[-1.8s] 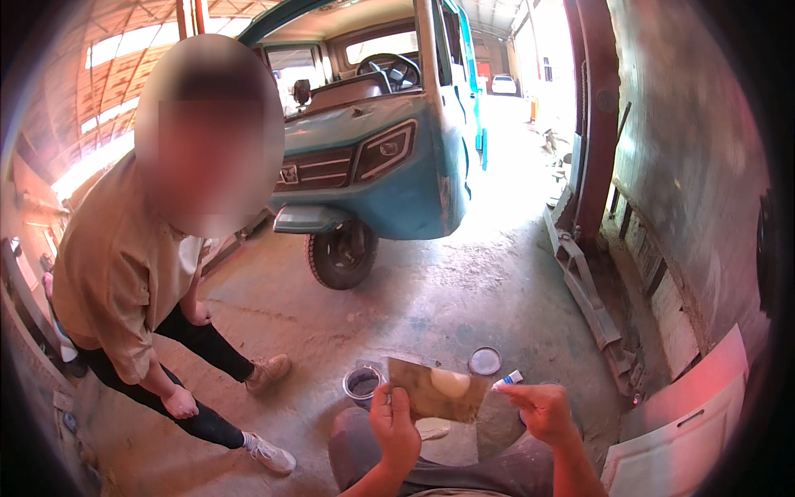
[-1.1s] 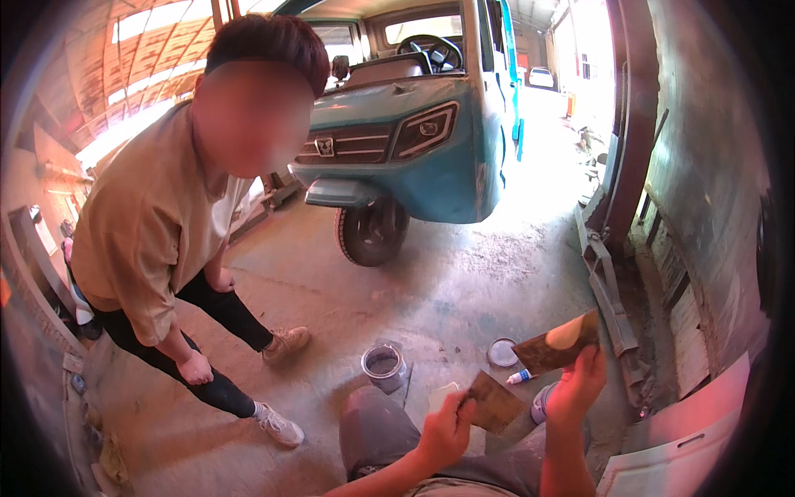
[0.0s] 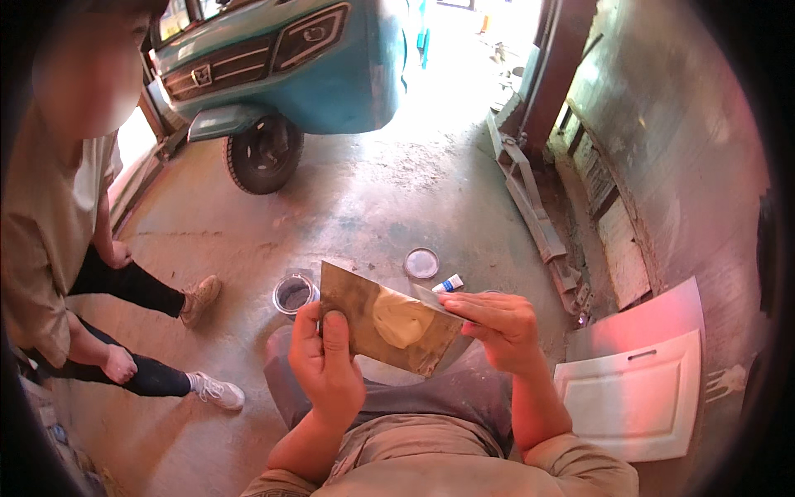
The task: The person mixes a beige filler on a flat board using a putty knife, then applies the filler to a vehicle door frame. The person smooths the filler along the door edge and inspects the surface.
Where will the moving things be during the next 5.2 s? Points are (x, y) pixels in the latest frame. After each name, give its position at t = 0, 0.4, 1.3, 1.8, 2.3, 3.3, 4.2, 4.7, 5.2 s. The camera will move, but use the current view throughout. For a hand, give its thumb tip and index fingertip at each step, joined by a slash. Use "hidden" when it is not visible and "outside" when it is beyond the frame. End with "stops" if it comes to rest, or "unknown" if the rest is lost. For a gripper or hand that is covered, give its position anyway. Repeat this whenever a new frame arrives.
rectangular metal putty scraper: (388, 322) (397, 309) (342, 305) (369, 311) (428, 334) (391, 313) (421, 357) (460, 380) (251, 315)
rectangular metal putty scraper: (435, 302) (430, 323) (383, 279) (445, 298) (469, 286) (424, 326) (482, 287) (457, 287) (465, 303)
left hand: (329, 315)/(334, 304) (374, 331)/(361, 317) (325, 329)/(316, 315) (311, 306)/(318, 296) (403, 352)/(396, 335) (371, 332)/(366, 323) (375, 322)/(387, 318) (430, 353)/(434, 355) (217, 303)/(224, 287)
right hand: (458, 328)/(450, 304) (460, 298)/(445, 295) (403, 323)/(405, 294) (465, 315)/(458, 297) (500, 269)/(485, 265) (449, 305)/(438, 302) (509, 260)/(491, 257) (448, 249)/(420, 261) (483, 286)/(472, 285)

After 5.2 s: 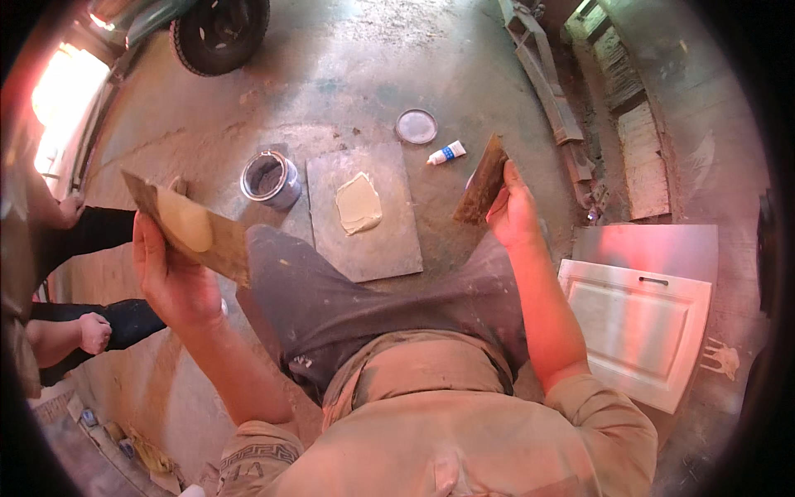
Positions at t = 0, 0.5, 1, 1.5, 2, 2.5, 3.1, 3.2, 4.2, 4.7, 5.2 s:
rectangular metal putty scraper: (190, 230) (231, 282) (232, 273) (231, 246) (322, 229) (330, 256) (389, 281) (398, 280) (340, 143) hidden hidden
rectangular metal putty scraper: (482, 181) (383, 228) (371, 232) (368, 207) (418, 150) (422, 264) (508, 145) (482, 154) (492, 194) hidden hidden
left hand: (143, 230)/(150, 204) (195, 271)/(199, 257) (197, 262)/(201, 250) (190, 249)/(196, 238) (236, 240)/(249, 221) (238, 253)/(254, 227) (329, 230)/(358, 213) (344, 230)/(372, 206) (244, 126)/(274, 117) unknown
right hand: (507, 163)/(491, 160) (382, 242)/(369, 233) (366, 248)/(355, 240) (376, 226)/(356, 219) (483, 191)/(459, 109) (441, 263)/(408, 221) (556, 123)/(529, 96) (526, 135)/(502, 118) (524, 174)/(516, 160) unknown

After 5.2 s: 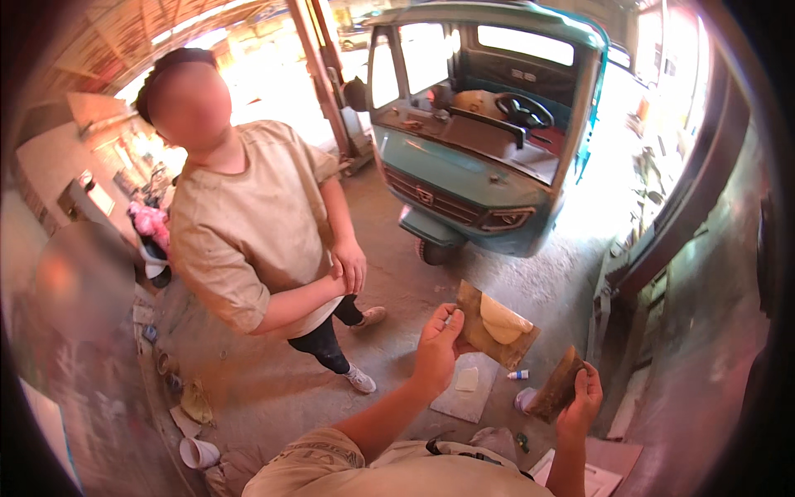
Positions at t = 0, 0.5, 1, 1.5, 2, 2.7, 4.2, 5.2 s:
rectangular metal putty scraper: (494, 326) (516, 279) (601, 238) (598, 193) (578, 135) (552, 154) (604, 118) (522, 122)
rectangular metal putty scraper: (556, 385) (578, 329) (620, 264) (635, 174) (592, 125) (618, 164) (619, 120) (599, 77)
left hand: (455, 310)/(467, 308) (483, 276)/(483, 269) (592, 241)/(584, 236) (586, 187)/(585, 183) (572, 128)/(574, 130) (547, 147)/(540, 144) (609, 128)/(603, 125) (516, 124)/(506, 121)
right hand: (585, 370)/(581, 363) (595, 313)/(591, 309) (631, 252)/(628, 253) (653, 178)/(647, 175) (596, 134)/(593, 127) (625, 161)/(620, 156) (623, 132)/(621, 119) (599, 89)/(593, 86)

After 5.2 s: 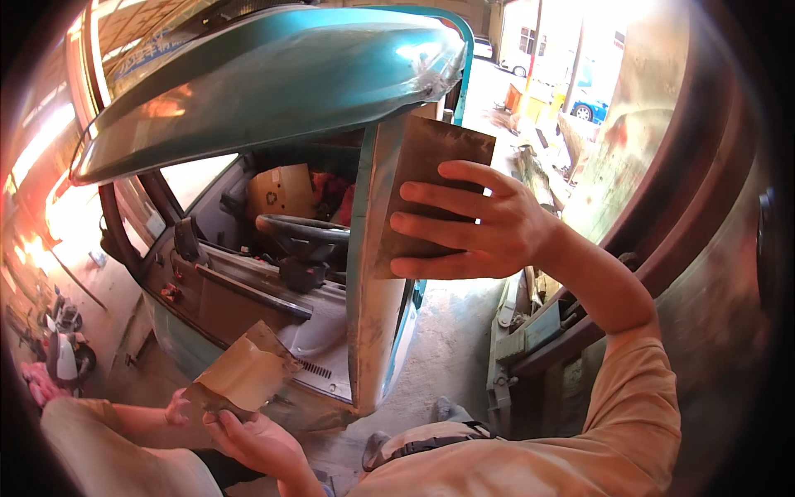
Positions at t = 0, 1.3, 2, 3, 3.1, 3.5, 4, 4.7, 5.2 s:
rectangular metal putty scraper: (244, 374) (262, 406) (278, 408) (278, 413) (277, 413) (371, 387) (429, 344) (369, 309) (252, 340)
rectangular metal putty scraper: (435, 199) (422, 202) (408, 225) (415, 236) (413, 240) (482, 247) (480, 322) (469, 289) (452, 280)
left hand: (220, 417)/(208, 398) (263, 461)/(238, 447) (283, 466)/(261, 449) (282, 466)/(257, 450) (282, 465)/(258, 446) (315, 414)/(308, 388) (374, 350)/(370, 333) (355, 379)/(313, 360) (245, 420)/(222, 395)
right hand: (431, 245)/(400, 265) (421, 243)/(405, 257) (414, 276)/(394, 280) (411, 273)/(402, 287) (418, 272)/(409, 284) (504, 254)/(491, 231) (495, 340)/(471, 319) (461, 342)/(457, 324) (447, 329)/(429, 311)

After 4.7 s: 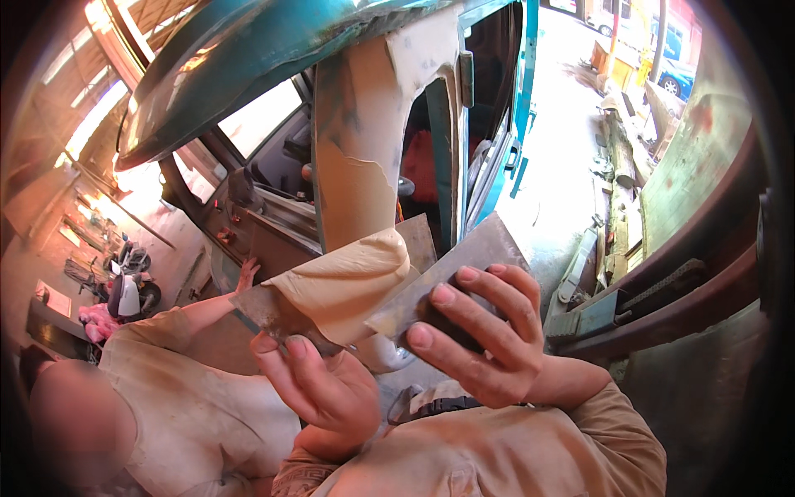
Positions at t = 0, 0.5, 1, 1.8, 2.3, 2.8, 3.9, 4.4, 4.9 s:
rectangular metal putty scraper: (338, 286) (242, 298) (244, 328) (242, 333) (251, 330) (253, 331) (253, 336) stops
rectangular metal putty scraper: (450, 283) (433, 268) (435, 99) (425, 86) (423, 99) (417, 89) (432, 77) (433, 99) (429, 83)
left hand: (309, 354)/(267, 329) (223, 367)/(211, 343) (216, 380)/(205, 361) (222, 382)/(206, 362) (228, 376)/(212, 357) (235, 376)/(217, 356) (219, 370)/(207, 356) (222, 375)/(209, 360) (224, 377)/(210, 360)
right hand: (432, 342)/(412, 327) (419, 324)/(386, 303) (393, 136)/(366, 90) (387, 81)/(366, 57) (388, 122)/(365, 95) (391, 114)/(365, 82) (404, 107)/(370, 70) (411, 127)/(382, 96) (394, 99)/(360, 70)

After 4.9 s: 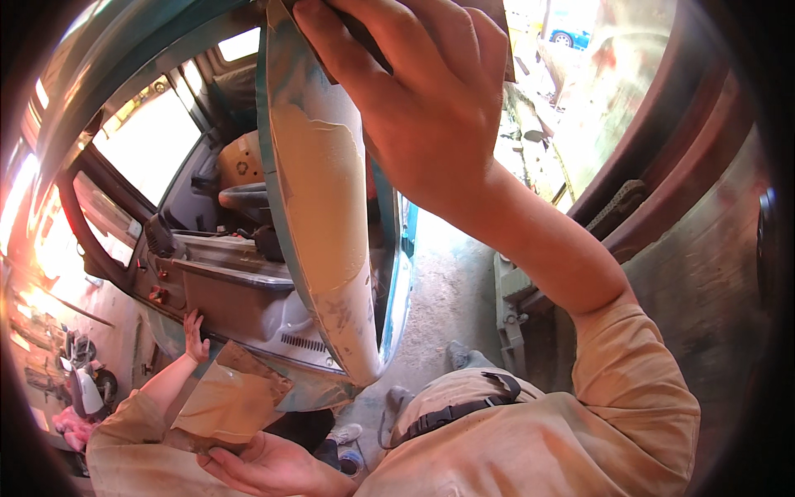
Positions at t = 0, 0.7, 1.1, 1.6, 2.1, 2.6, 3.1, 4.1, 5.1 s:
rectangular metal putty scraper: (231, 399) (227, 401) (231, 399) (231, 400) (230, 412) (230, 416) (237, 411) (248, 425) (396, 335)
rectangular metal putty scraper: (397, 31) (395, 64) (393, 28) (377, 49) (369, 75) (361, 124) (389, 135) (356, 152) (461, 274)
left hand: (216, 455)/(193, 440) (219, 458)/(197, 444) (219, 454)/(195, 442) (214, 453)/(194, 438) (225, 471)/(202, 456) (225, 479)/(195, 467) (237, 478)/(205, 467) (248, 494)/(208, 482) (311, 382)/(300, 354)
right hand: (351, 57)/(319, 20) (358, 107)/(332, 64) (349, 74)/(318, 26) (351, 101)/(316, 57) (350, 142)/(321, 102) (351, 188)/(323, 165) (371, 194)/(362, 180) (346, 207)/(330, 198) (499, 298)/(471, 270)

